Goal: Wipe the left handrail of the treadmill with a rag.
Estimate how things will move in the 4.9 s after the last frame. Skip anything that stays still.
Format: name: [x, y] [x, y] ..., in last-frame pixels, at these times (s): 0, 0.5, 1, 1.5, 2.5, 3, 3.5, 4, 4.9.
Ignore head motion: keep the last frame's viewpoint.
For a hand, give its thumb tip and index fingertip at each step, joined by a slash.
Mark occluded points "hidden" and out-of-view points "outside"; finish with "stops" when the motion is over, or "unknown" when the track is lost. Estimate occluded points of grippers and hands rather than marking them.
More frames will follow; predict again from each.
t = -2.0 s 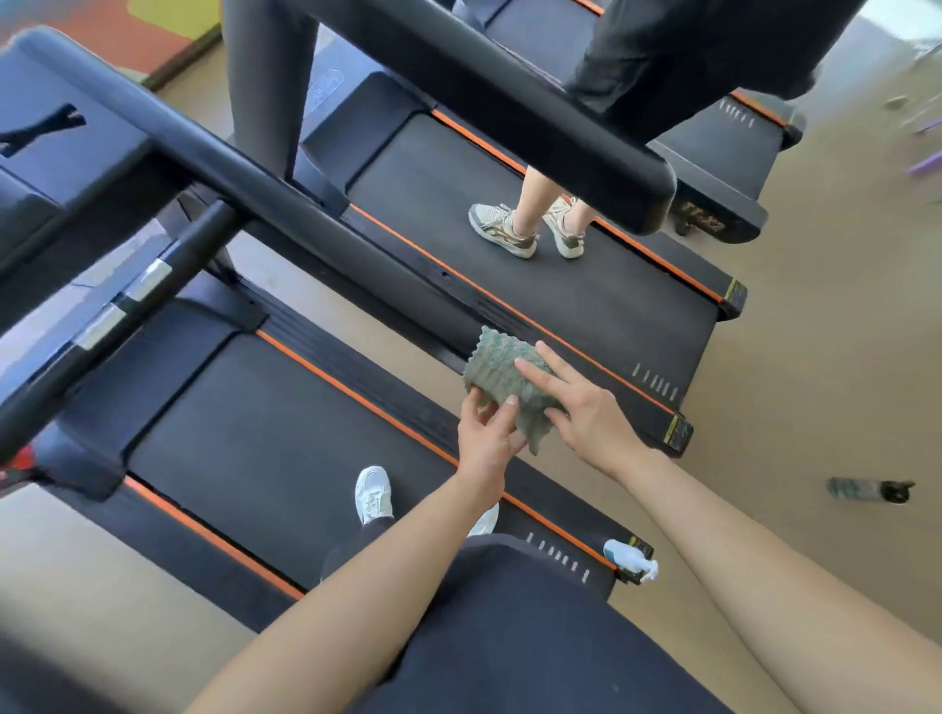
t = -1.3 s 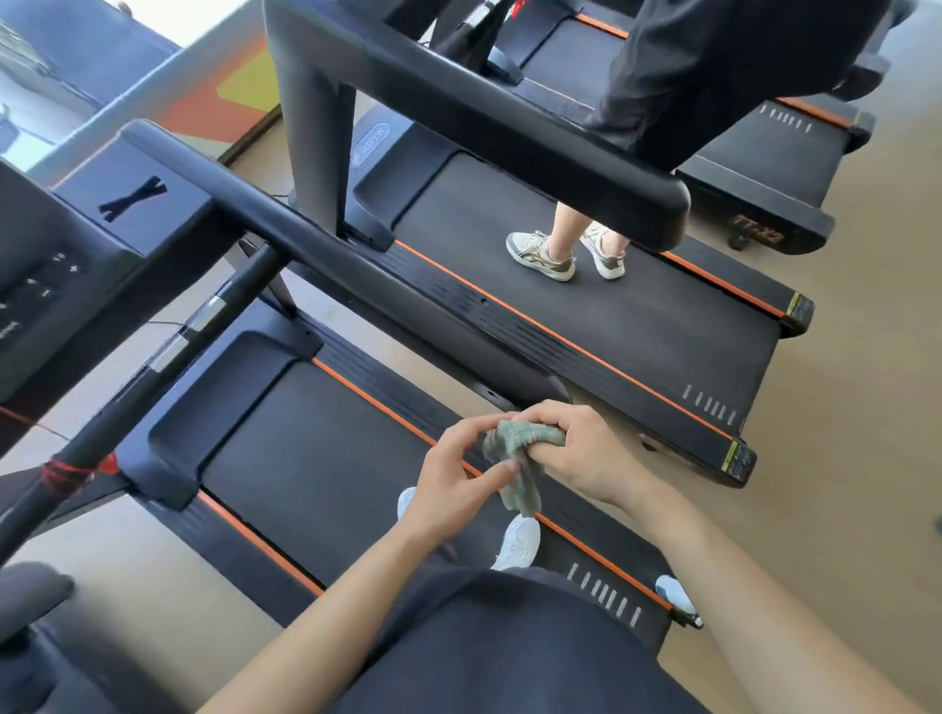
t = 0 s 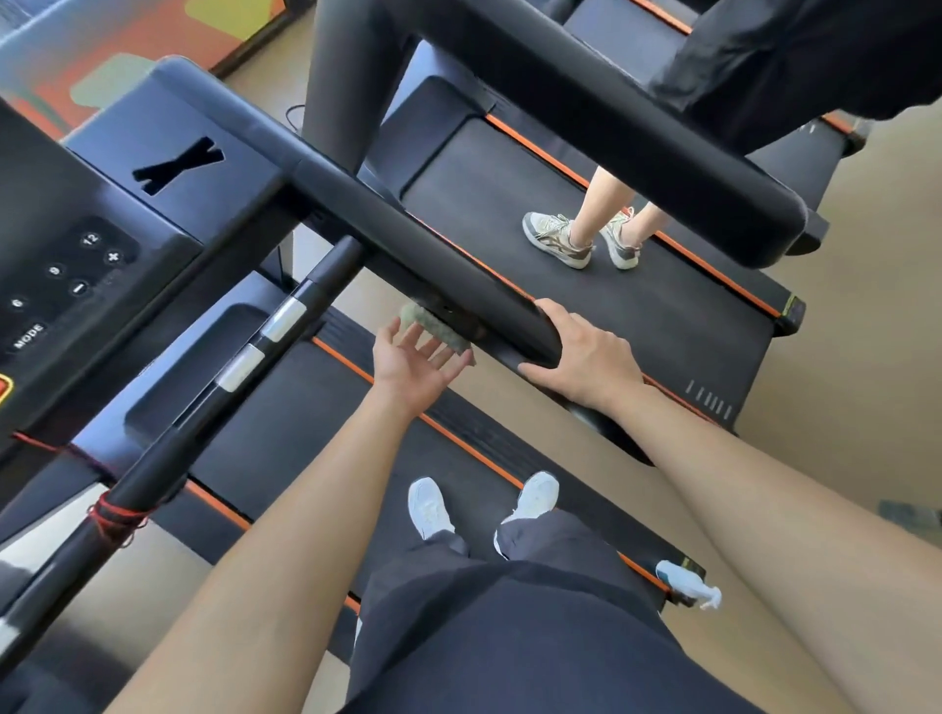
green cleaning rag: [433, 324] [391, 293] [429, 318] [519, 389] [629, 464] [543, 403] [600, 434] [557, 301] [623, 372]
left hand: [409, 320]/[436, 318] [380, 308]/[396, 293] [413, 322]/[428, 317] [488, 375]/[513, 378] [594, 439]/[624, 449] [518, 402]/[536, 405] [579, 429]/[591, 436] [570, 380]/[570, 347] [607, 381]/[608, 370]
right hand: [522, 364]/[540, 303] [522, 364]/[539, 304] [517, 364]/[536, 305] [540, 351]/[545, 304] [642, 400]/[639, 387] [644, 402]/[642, 386] [643, 401]/[644, 387] [644, 401]/[644, 387] [631, 384]/[629, 366]

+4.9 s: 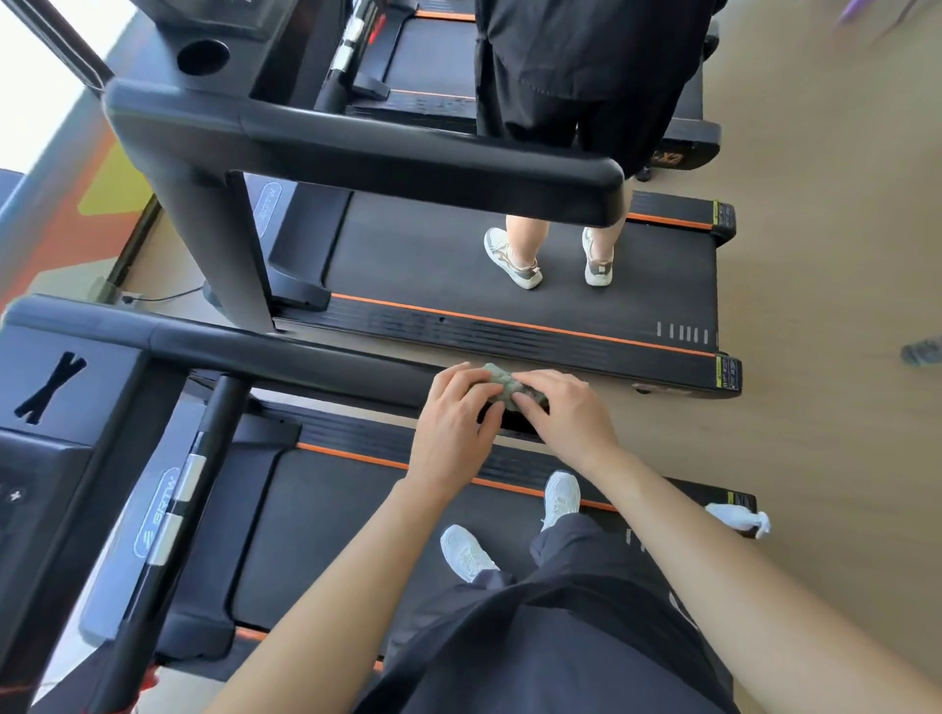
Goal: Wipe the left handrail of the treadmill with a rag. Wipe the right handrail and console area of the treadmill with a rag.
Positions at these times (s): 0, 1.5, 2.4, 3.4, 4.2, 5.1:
green cleaning rag: [506, 386] [441, 365] [208, 353] outside outside [71, 374]
left hand: [492, 402]/[491, 391] [419, 374]/[414, 377] [190, 388]/[187, 395] [14, 408]/outside [3, 379]/outside [78, 427]/[76, 431]
right hand: [518, 393]/[514, 376] [458, 372]/[447, 370] [234, 367]/[219, 335] [32, 366]/outside [7, 354]/outside [128, 408]/[113, 408]

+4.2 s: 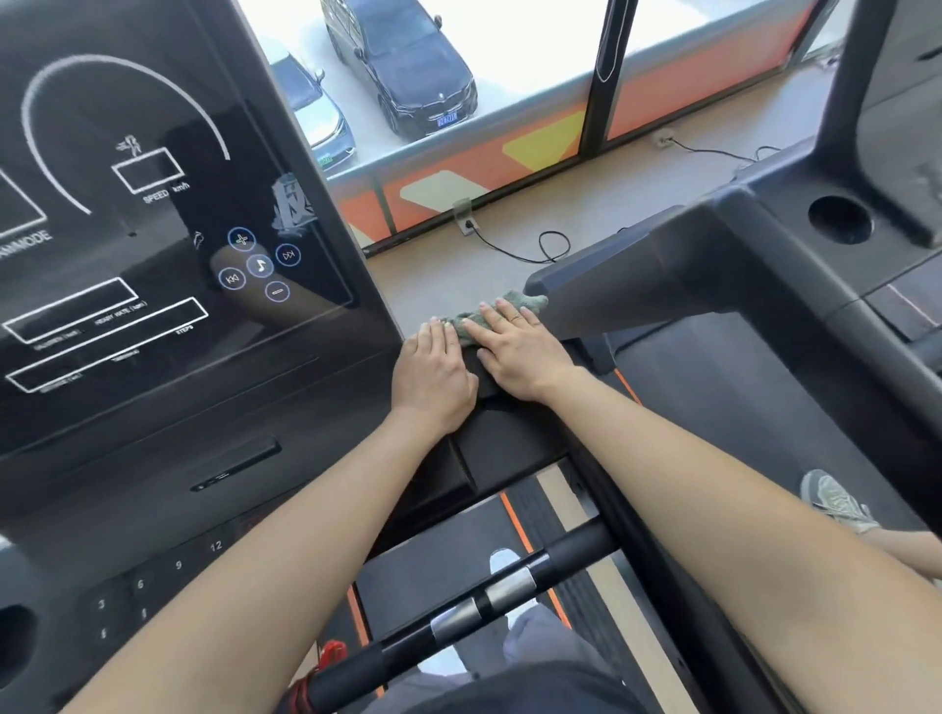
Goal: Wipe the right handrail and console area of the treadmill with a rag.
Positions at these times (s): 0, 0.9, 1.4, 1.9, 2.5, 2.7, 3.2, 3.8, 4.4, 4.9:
green cleaning rag: [489, 315] [517, 425] [573, 466] [590, 529] [459, 604] [398, 631] [394, 641] [397, 642] outside outside
left hand: [465, 368]/[441, 327] [492, 484]/[484, 479] [545, 516]/[548, 506] [571, 557]/[569, 533] [427, 657]/[425, 634] [373, 686]/[373, 657] [376, 682]/[369, 663] [370, 683]/[373, 676] outside outside
right hand: [480, 347]/[468, 316] [527, 495]/[509, 469] [601, 492]/[605, 501] [596, 583]/[579, 542] [473, 651]/[446, 618] [417, 673]/[390, 644] [440, 656]/[413, 629] [444, 648]/[424, 639] outside outside

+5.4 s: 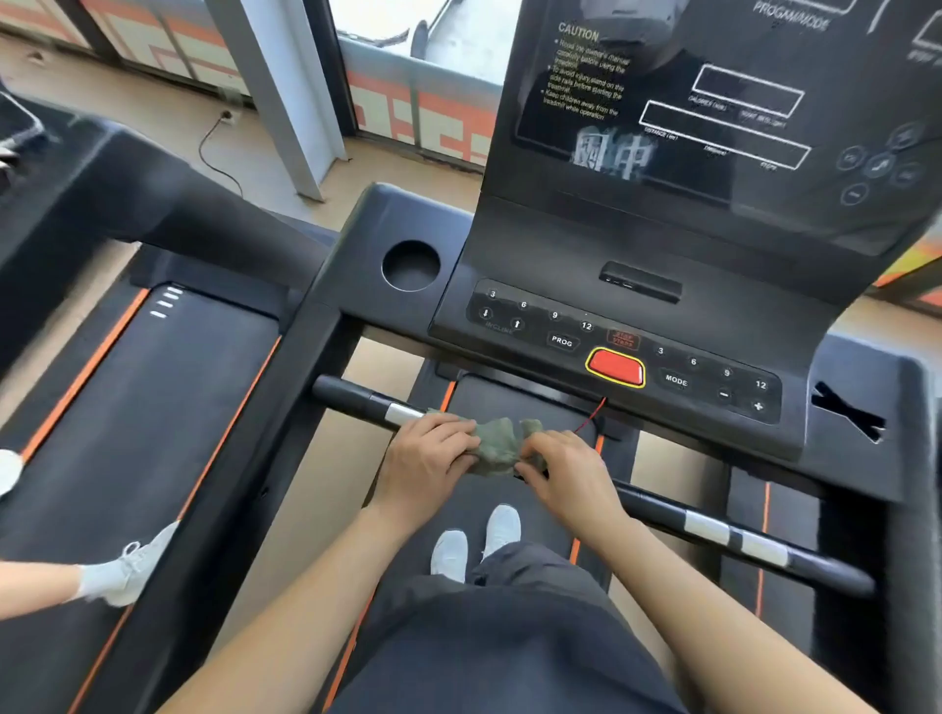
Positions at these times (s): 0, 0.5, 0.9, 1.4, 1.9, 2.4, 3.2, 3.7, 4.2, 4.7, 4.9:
green cleaning rag: [497, 443] [432, 426] [371, 313] [350, 279] [392, 186] [399, 211] [394, 249] [395, 262] [346, 280] [286, 361] [251, 421]
left hand: [468, 455]/[469, 443] [398, 429]/[402, 417] [334, 318]/[334, 307] [316, 343]/[296, 312] [316, 341]/[297, 311] [318, 343]/[298, 314] [315, 339]/[296, 312] [306, 341]/[296, 321] [340, 309]/[330, 286] [282, 391]/[260, 384] [254, 465]/[230, 457]
right hand: [520, 467]/[530, 462] [467, 440]/[453, 424] [425, 319]/[411, 307] [323, 338]/[331, 299] [381, 217]/[393, 189] [393, 260]/[404, 224] [353, 298]/[379, 251] [381, 313]/[380, 275] [373, 292]/[352, 278] [318, 369]/[291, 360] [287, 433]/[257, 422]

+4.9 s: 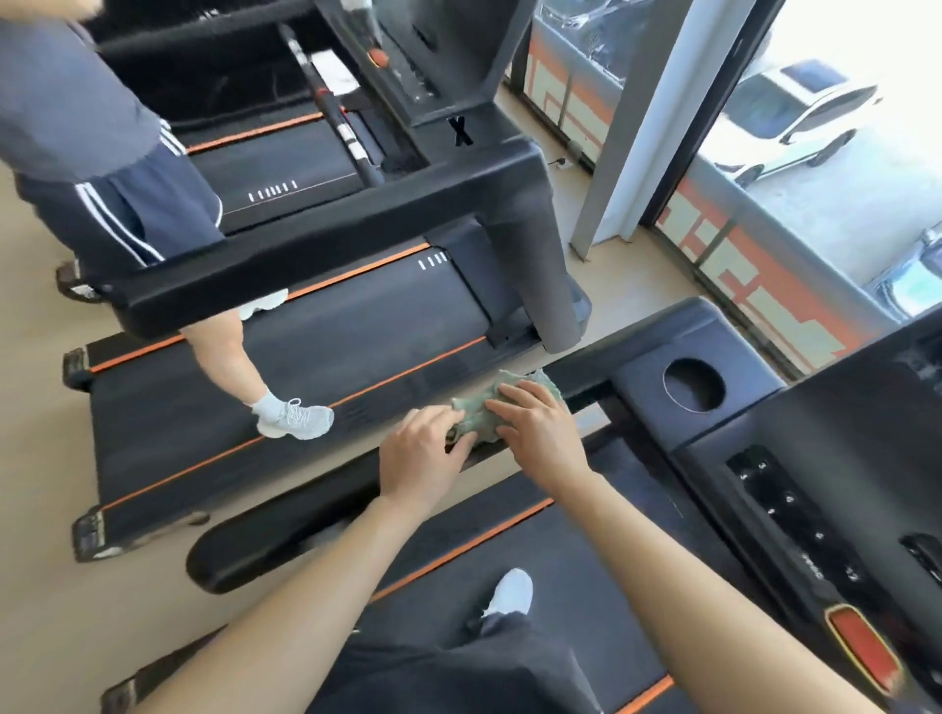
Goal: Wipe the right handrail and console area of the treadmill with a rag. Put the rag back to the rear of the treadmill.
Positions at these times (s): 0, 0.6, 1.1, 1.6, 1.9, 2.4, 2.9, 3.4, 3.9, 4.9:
green cleaning rag: [490, 408] [281, 507] [209, 546] [141, 665] outside outside outside outside outside outside
left hand: [469, 440]/[458, 421] [258, 542]/[246, 527] [199, 584]/[189, 574] [126, 687]/[139, 688] outside outside outside outside outside outside
right hand: [504, 436]/[493, 411] [302, 525]/[286, 506] [231, 567]/[206, 555] [156, 616]/[146, 627] outside outside outside outside outside outside

